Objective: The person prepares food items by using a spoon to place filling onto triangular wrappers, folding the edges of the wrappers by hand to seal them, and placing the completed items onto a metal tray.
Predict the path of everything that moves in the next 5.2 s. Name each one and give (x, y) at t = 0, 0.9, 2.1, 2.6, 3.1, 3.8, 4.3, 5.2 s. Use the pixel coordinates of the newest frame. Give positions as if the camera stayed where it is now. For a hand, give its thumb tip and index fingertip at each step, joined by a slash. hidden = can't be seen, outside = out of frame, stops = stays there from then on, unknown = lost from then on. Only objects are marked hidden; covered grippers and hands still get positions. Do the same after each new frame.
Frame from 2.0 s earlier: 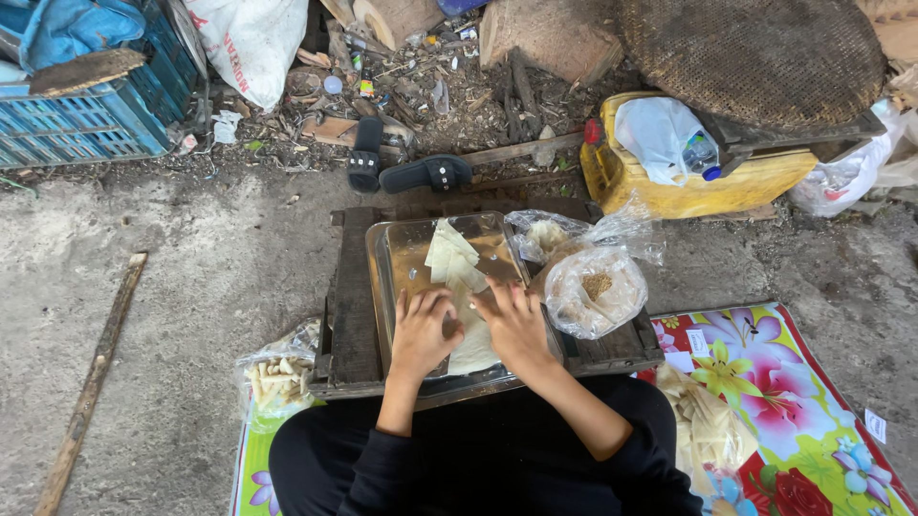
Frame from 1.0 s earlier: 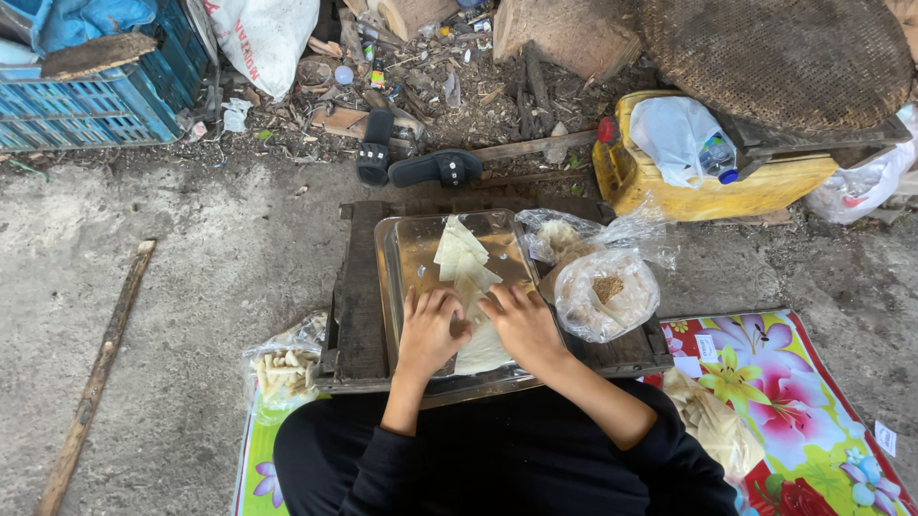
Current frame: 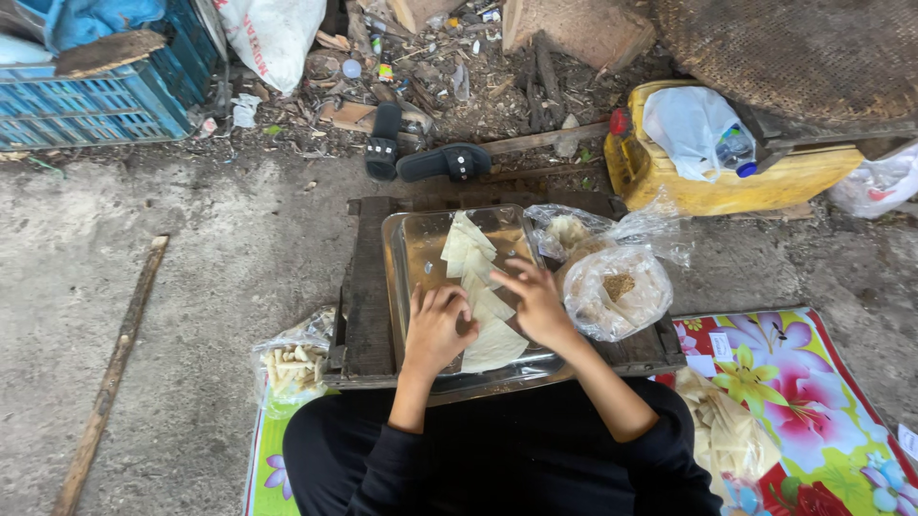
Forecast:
white plastic spoon: (607, 301) (607, 301) (607, 301) (631, 301) (631, 301) (521, 346) (524, 336) (609, 304)
left hand: (475, 324)/(462, 322) (477, 327)/(467, 324) (468, 348)/(462, 340) (476, 384)/(468, 364) (480, 370)/(469, 362) (485, 366)/(473, 353) (489, 364)/(476, 349) (492, 372)/(485, 347)
right hand: (524, 304)/(485, 280) (538, 317)/(502, 285) (638, 335)/(643, 307) (667, 307)/(668, 301) (674, 319)/(666, 316) (566, 362)/(560, 353) (561, 367)/(562, 362) (615, 328)/(624, 304)

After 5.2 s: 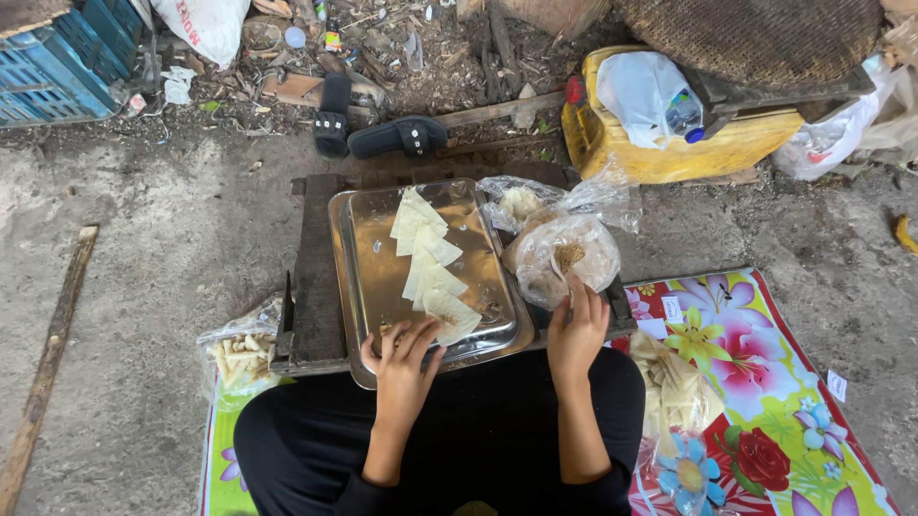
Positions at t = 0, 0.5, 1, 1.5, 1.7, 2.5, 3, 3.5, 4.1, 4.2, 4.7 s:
pale triangular wrapper: (450, 321) (452, 320) (443, 310) (441, 315) (440, 312) (436, 316) (438, 313) stops
left hand: (445, 348)/(437, 324) (444, 348)/(438, 327) (444, 343)/(439, 325) (433, 320)/(430, 310) (433, 314)/(427, 301) (442, 315)/(435, 311) (441, 313)/(436, 304) (442, 309)/(435, 297) stops
right hand: (564, 298)/(573, 275) (474, 327)/(486, 314) (454, 332)/(456, 312) (451, 313)/(454, 311) (446, 307)/(451, 303) (448, 321)/(452, 314) (447, 318)/(451, 311) (449, 307)/(448, 300) stops

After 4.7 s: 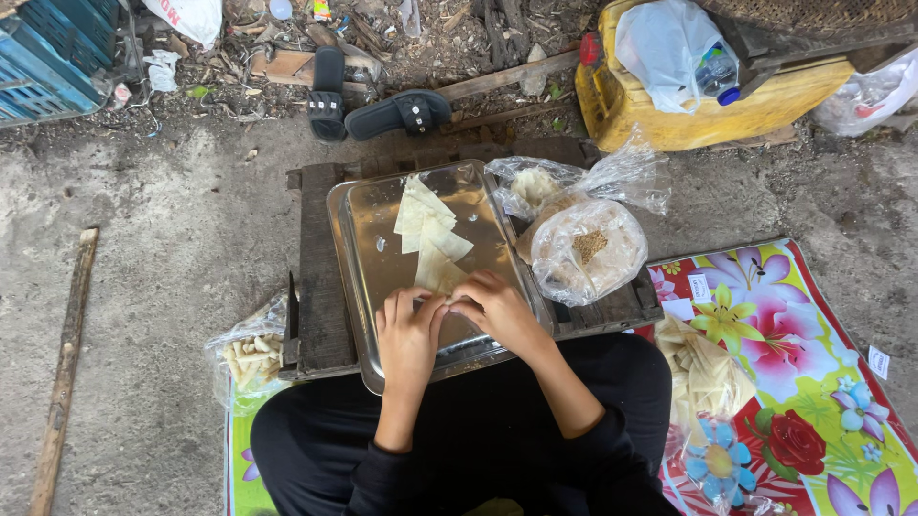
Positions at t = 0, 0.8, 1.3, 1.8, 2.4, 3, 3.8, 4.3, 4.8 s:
white plastic spoon: (579, 265) (579, 265) (579, 265) (579, 265) (579, 265) (579, 265) (599, 262) stops
pale triangular wrapper: (446, 302) (448, 303) (443, 295) (445, 288) (450, 286) (232, 374) hidden hidden hidden
left hand: (447, 307)/(440, 298) (445, 304)/(440, 300) (445, 305)/(437, 294) (445, 304)/(437, 285) (436, 289)/(432, 278) (242, 366)/(211, 365) (438, 326)/(433, 308) (428, 316)/(424, 314) (427, 314)/(422, 310)
right hand: (451, 311)/(458, 300) (454, 311)/(457, 302) (454, 301)/(456, 293) (474, 298)/(455, 272) (479, 294)/(460, 259) (588, 269)/(580, 255) (620, 273)/(617, 265) (632, 293)/(622, 283) (637, 298)/(629, 290)

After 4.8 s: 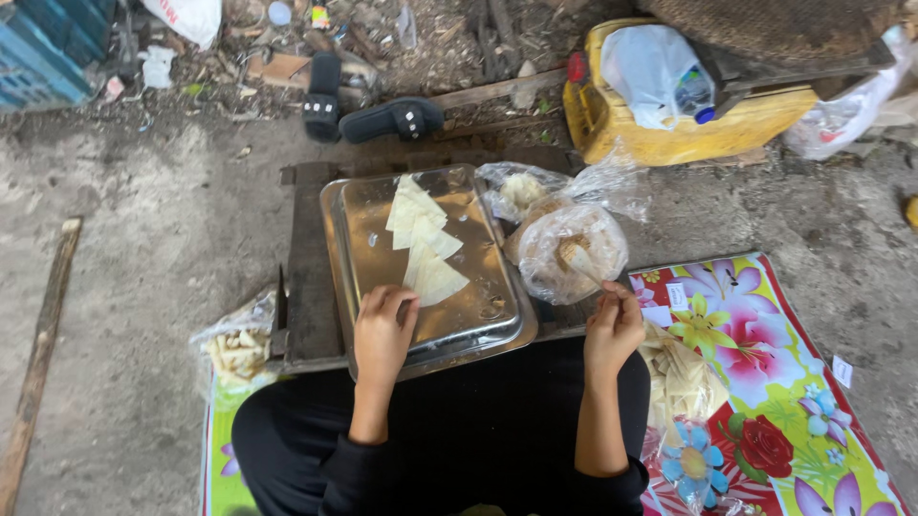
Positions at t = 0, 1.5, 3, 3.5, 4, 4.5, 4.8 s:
white plastic spoon: (584, 265) (580, 267) (460, 279) (466, 284) (446, 309) (434, 314) (469, 300)
pale triangular wrapper: (433, 277) (434, 265) (428, 263) (432, 278) (418, 305) stops
left hand: (416, 303)/(411, 299) (426, 299)/(414, 284) (436, 299)/(422, 275) (416, 289)/(418, 272) (409, 322)/(398, 303) (403, 321)/(393, 305) (410, 319)/(408, 305)
right hand: (614, 295)/(606, 287) (610, 296)/(601, 290) (497, 295)/(488, 288) (507, 299)/(498, 294) (486, 318)/(478, 315) (475, 323)/(466, 320) (516, 312)/(504, 309)

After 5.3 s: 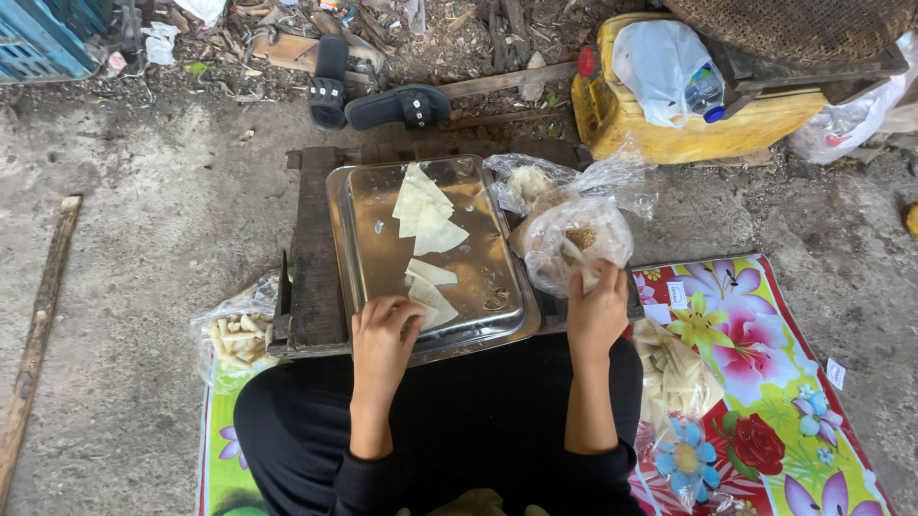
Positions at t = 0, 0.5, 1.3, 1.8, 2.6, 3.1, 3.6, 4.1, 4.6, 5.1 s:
pale triangular wrapper: (432, 301) (430, 302) (424, 300) (423, 293) (424, 292) (425, 285) (426, 280) (425, 274) (425, 269) (429, 267)
left hand: (422, 319)/(419, 312) (419, 323)/(422, 311) (416, 305)/(414, 304) (416, 302)/(416, 295) (414, 305)/(414, 299) (414, 300)/(416, 295) (419, 297)/(415, 289) (421, 290)/(418, 281) (421, 280)/(420, 272) (425, 276)/(423, 256)
right hand: (577, 271)/(598, 260) (447, 322)/(460, 309) (430, 327)/(438, 306) (429, 302)/(431, 295) (427, 306)/(431, 297) (428, 298)/(435, 293) (428, 296)/(430, 289) (429, 290)/(428, 280) (427, 282)/(434, 270) (440, 268)/(440, 254)

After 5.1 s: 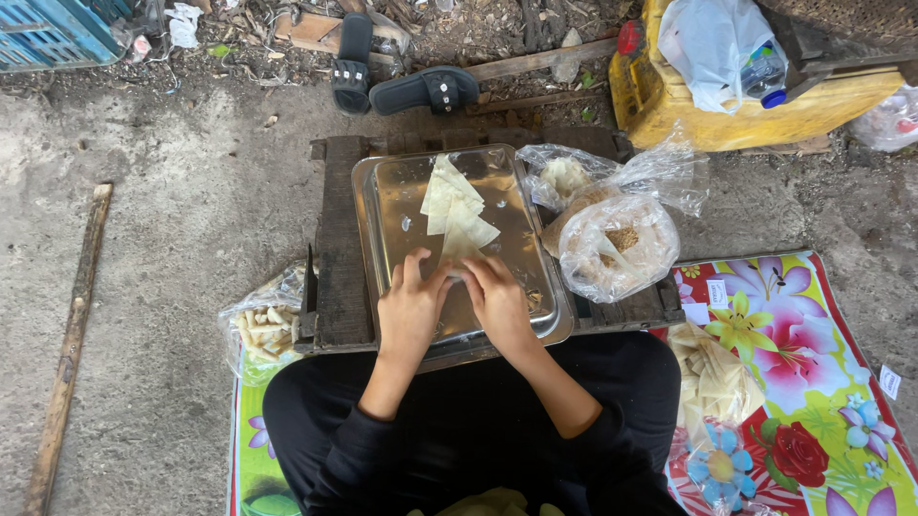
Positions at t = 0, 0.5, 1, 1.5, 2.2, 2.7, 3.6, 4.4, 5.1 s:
white plastic spoon: (612, 254) (612, 254) (612, 254) (612, 254) (643, 254) (642, 262) (494, 313) (591, 283) (627, 261)
pale triangular wrapper: (453, 272) (455, 277) (344, 266) (264, 322) hidden hidden hidden hidden hidden
pale triangular wrapper: (468, 232) (468, 232) (453, 263) (454, 263) (473, 255) (476, 259) (476, 310) (476, 312) (485, 307)
left hand: (449, 281)/(447, 261) (450, 277)/(443, 267) (340, 280)/(335, 269) (278, 305)/(260, 293) (474, 286)/(469, 283) (471, 286)/(466, 279) (453, 339)/(442, 318) (456, 335)/(448, 331) (480, 328)/(481, 313)
right hand: (465, 273)/(465, 258) (464, 281)/(467, 274) (474, 282)/(468, 263) (632, 271)/(650, 256) (665, 276)/(667, 268) (693, 287)/(682, 278) (541, 321)/(534, 315) (639, 306)/(629, 300) (623, 294)/(644, 279)

